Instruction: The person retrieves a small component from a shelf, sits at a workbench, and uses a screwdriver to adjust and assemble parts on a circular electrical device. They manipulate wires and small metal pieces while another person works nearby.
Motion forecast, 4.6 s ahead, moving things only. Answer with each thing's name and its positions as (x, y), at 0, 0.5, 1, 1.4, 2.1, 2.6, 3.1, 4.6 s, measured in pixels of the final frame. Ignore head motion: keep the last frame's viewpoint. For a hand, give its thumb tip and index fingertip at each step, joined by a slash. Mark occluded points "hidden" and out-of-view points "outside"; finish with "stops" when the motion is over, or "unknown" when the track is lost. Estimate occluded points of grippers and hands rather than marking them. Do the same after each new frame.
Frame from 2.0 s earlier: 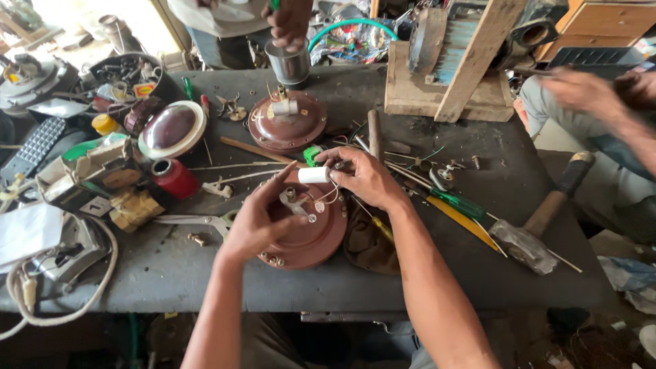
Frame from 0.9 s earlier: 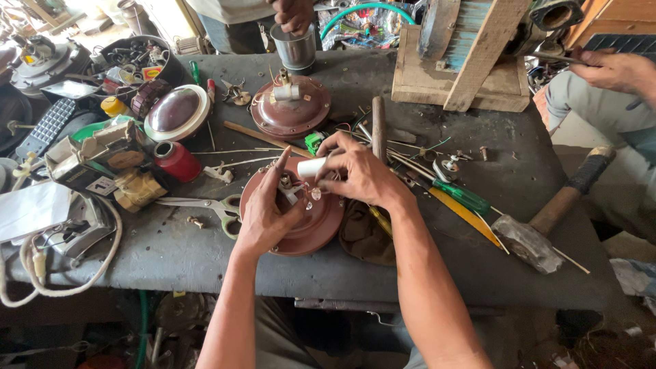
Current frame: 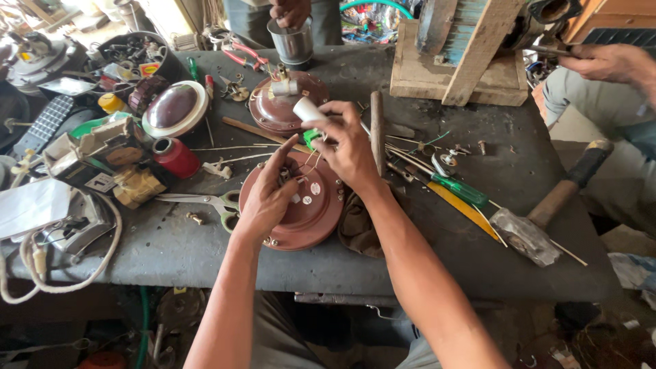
white cylindrical capacitor: (310, 112) (320, 141) (322, 199) (319, 199) (308, 196) stops
left hand: (297, 186)/(296, 139) (306, 177)/(304, 148) (298, 188)/(312, 144) (303, 183)/(315, 145) (306, 178)/(307, 138) (308, 178)/(308, 139) stops
right hand: (311, 145)/(307, 124) (334, 161)/(333, 136) (340, 208)/(324, 186) (338, 209)/(324, 187) (326, 206)/(320, 185) (323, 206)/(321, 183) (321, 201)/(318, 182) (312, 205)/(303, 190)

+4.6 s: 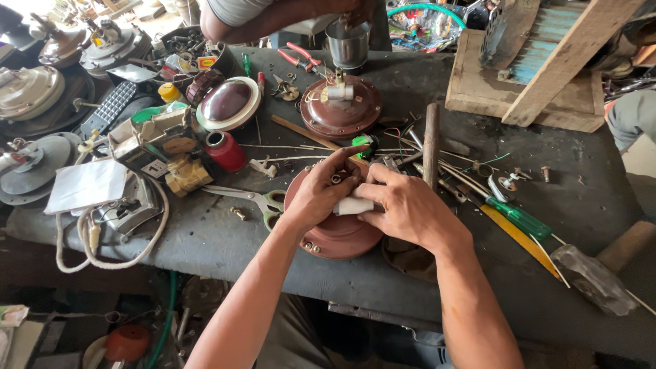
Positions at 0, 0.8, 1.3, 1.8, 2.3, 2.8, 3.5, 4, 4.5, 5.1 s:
white cylindrical capacitor: (355, 206) (353, 209) (347, 205) (342, 208) (331, 209) (328, 210) (322, 200) (323, 195) (318, 191) (318, 191)
round reddish-brown fan motor: (336, 209) (335, 211) (332, 211) (332, 213) (329, 217) (321, 219) (333, 212) (338, 206) stops
left hand: (359, 179)/(367, 148) (358, 181)/(365, 148) (336, 225)/(311, 178) (335, 219)/(304, 189) (342, 225)/(299, 189) (339, 218)/(292, 179) (298, 180)/(294, 150) (308, 175)/(294, 141) (350, 196)/(326, 161) (345, 196)/(322, 159)
right hand: (363, 213)/(355, 197) (362, 218)/(353, 195) (356, 214)/(352, 192) (351, 222)/(355, 199) (346, 221)/(347, 199) (349, 218)/(346, 193) (336, 210)/(334, 197) (357, 188)/(351, 170) (360, 186)/(359, 180) (357, 186)/(356, 183)

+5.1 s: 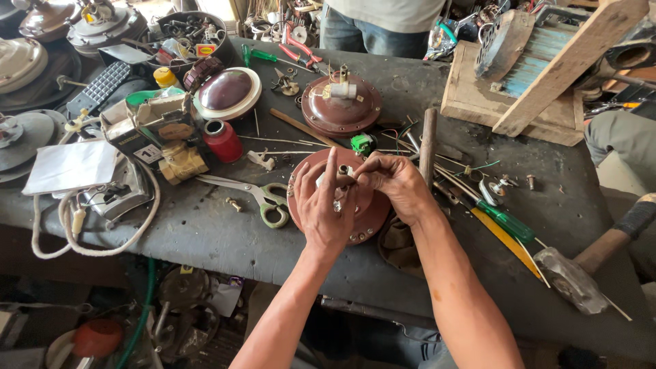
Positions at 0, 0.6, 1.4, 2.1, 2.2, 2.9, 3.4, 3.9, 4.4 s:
left hand: (348, 188)/(330, 149) (351, 188)/(327, 150) (345, 192)/(312, 154) (348, 190)/(322, 135) (348, 189)/(325, 135) (344, 190)/(325, 136) (341, 189)/(324, 137) stops
right hand: (360, 179)/(358, 177) (359, 175)/(355, 172) (362, 185)/(358, 175) (358, 190)/(356, 175) (355, 191)/(354, 169) (369, 183)/(365, 162) (374, 168)/(369, 153) (369, 178)/(363, 163) (354, 187)/(350, 177)

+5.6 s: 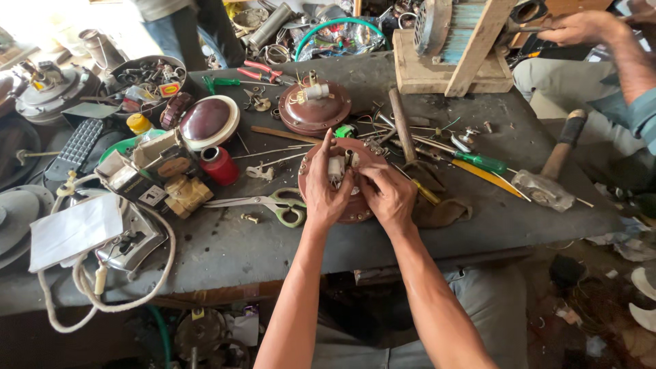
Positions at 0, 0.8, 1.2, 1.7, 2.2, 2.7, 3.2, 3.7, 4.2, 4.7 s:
white cylindrical capacitor: (336, 168) (335, 169) (335, 169) (334, 169) (329, 164) (331, 156) (341, 150) (345, 150) (344, 150) (340, 149)
round reddish-brown fan motor: (343, 181) (340, 183) (339, 183) (340, 183) (345, 179) (350, 172) (366, 170) (369, 171) (368, 171) (363, 172)
yellow-handled screwdriver: (420, 188) (420, 188) (420, 188) (420, 188) (416, 187) (413, 177) (395, 177) (392, 176) (391, 175) (383, 166)
left hand: (349, 172)/(326, 131) (350, 175)/(324, 131) (349, 174)/(323, 131) (350, 172)/(324, 130) (349, 171)/(326, 123) (348, 168)/(334, 122) (351, 166)/(345, 119) (353, 166)/(348, 119) (353, 163)/(347, 119) (350, 159)/(342, 118)
right hand: (362, 174)/(364, 167) (360, 172)/(358, 166) (360, 171)/(358, 165) (360, 169)/(359, 163) (417, 190)/(417, 176) (421, 178)/(425, 164) (411, 177)/(414, 163) (409, 177)/(417, 162) (407, 175)/(415, 162) (396, 166)/(403, 152)

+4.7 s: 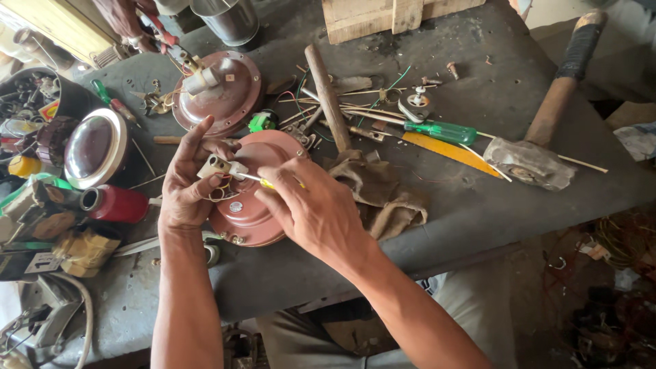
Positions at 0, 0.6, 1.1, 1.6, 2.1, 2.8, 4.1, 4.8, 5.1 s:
white cylindrical capacitor: (210, 168) (211, 168) (211, 168) (212, 170) (212, 169) (207, 172) (197, 177) stops
round reddish-brown fan motor: (253, 188) (255, 188) (254, 188) (256, 190) (256, 190) (246, 192) (213, 205) stops
yellow-handled screwdriver: (268, 182) (262, 187) (266, 196) (266, 196) (264, 197) (282, 197) (200, 233) (209, 222) (202, 227)
right hand: (265, 193)/(265, 175) (262, 194)/(256, 168) (261, 198)/(263, 187) (269, 199)/(270, 189) (271, 197)/(272, 189) (293, 192)/(305, 173) (217, 206)/(206, 202) (222, 194)/(213, 191) (216, 193)/(204, 188)

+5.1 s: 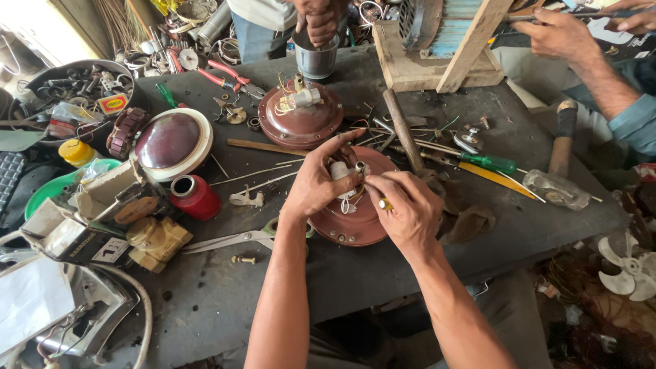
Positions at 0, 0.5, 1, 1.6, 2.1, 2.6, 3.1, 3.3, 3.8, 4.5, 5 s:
white cylindrical capacitor: (340, 173) (340, 173) (341, 172) (341, 172) (342, 173) (342, 174) (340, 172) (341, 171) (348, 171) (354, 171) (355, 169)
round reddish-brown fan motor: (353, 196) (353, 196) (353, 194) (353, 195) (353, 196) (354, 197) (353, 196) (357, 195) (367, 194) (377, 192) (377, 190)
yellow-handled screwdriver: (384, 204) (387, 204) (389, 207) (389, 207) (389, 207) (390, 205) (411, 193) (442, 193) (448, 203) (427, 191) (424, 188)
left hand: (363, 178)/(362, 132) (363, 179)/(361, 131) (362, 178)/(362, 131) (363, 179)/(363, 131) (364, 180)/(363, 130) (366, 181)/(365, 129) (366, 188)/(365, 132) (365, 186)/(365, 135) (367, 190)/(369, 139) stops
right hand: (370, 183)/(372, 175) (372, 182)/(374, 175) (375, 185)/(377, 181) (375, 184)/(378, 180) (374, 185)/(376, 180) (374, 183)/(377, 178) (390, 178)/(395, 168) (423, 182)/(421, 177) (437, 206)/(450, 197) (424, 197)/(434, 184) (424, 196)/(430, 184)

